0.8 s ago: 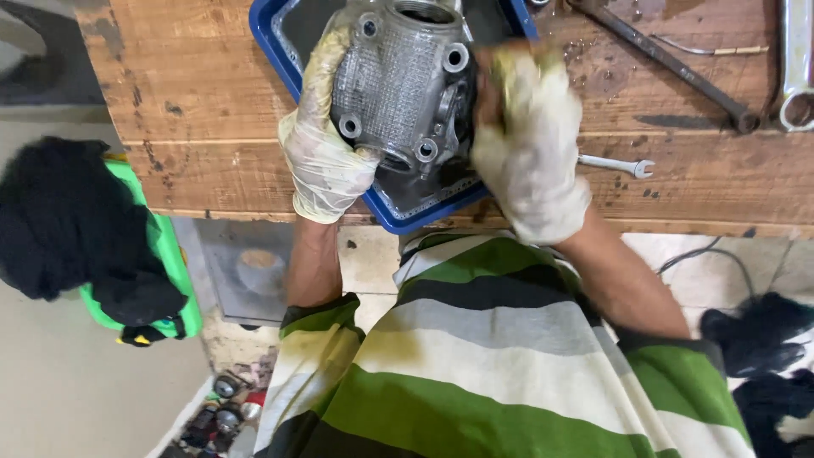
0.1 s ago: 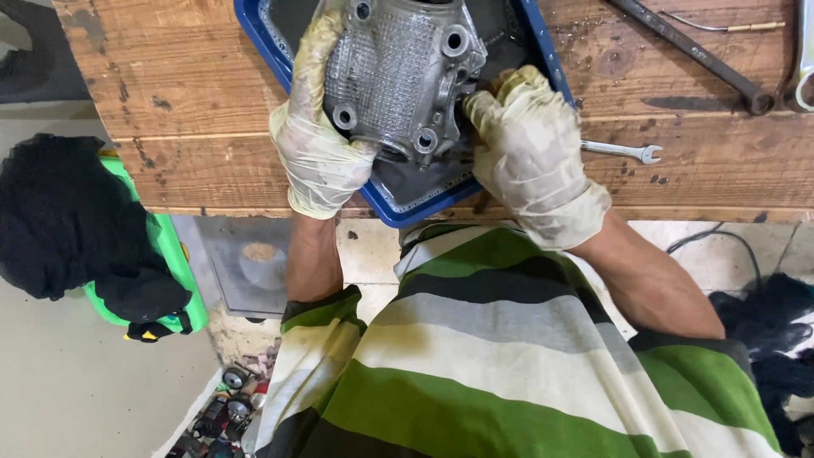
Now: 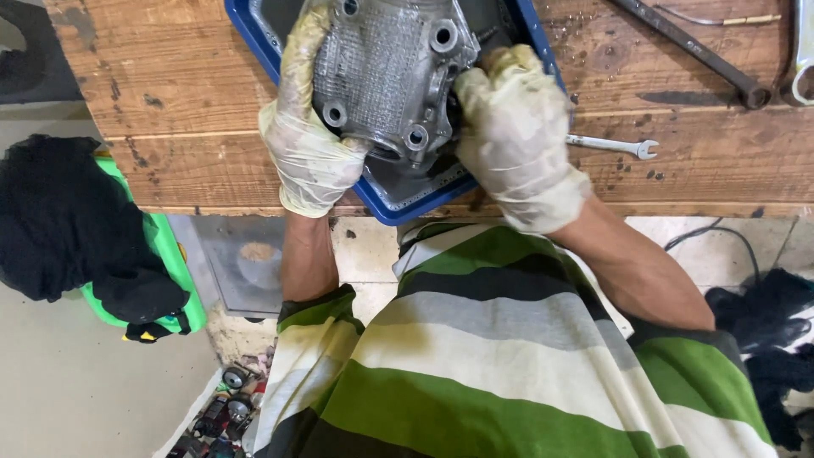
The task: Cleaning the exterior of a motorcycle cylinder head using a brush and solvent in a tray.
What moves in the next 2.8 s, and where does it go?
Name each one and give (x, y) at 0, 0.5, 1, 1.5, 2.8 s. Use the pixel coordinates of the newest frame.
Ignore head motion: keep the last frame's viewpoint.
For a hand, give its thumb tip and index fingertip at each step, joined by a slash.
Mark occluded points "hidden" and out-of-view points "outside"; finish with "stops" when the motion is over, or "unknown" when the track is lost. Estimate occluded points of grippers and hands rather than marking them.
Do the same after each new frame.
grey metal cylinder head: (388, 71) (384, 74) (369, 74) (365, 68) (376, 84)
small cleaning brush: (466, 87) (461, 100) (456, 115) (407, 161) (426, 170)
left hand: (373, 98)/(314, 25) (405, 79)/(300, 15) (336, 64)/(301, 10) (329, 59)/(285, 4) (332, 67)/(306, 19)
right hand: (491, 117)/(472, 92) (516, 128)/(496, 97) (465, 95)/(456, 84) (446, 173)/(431, 125) (436, 178)/(433, 152)

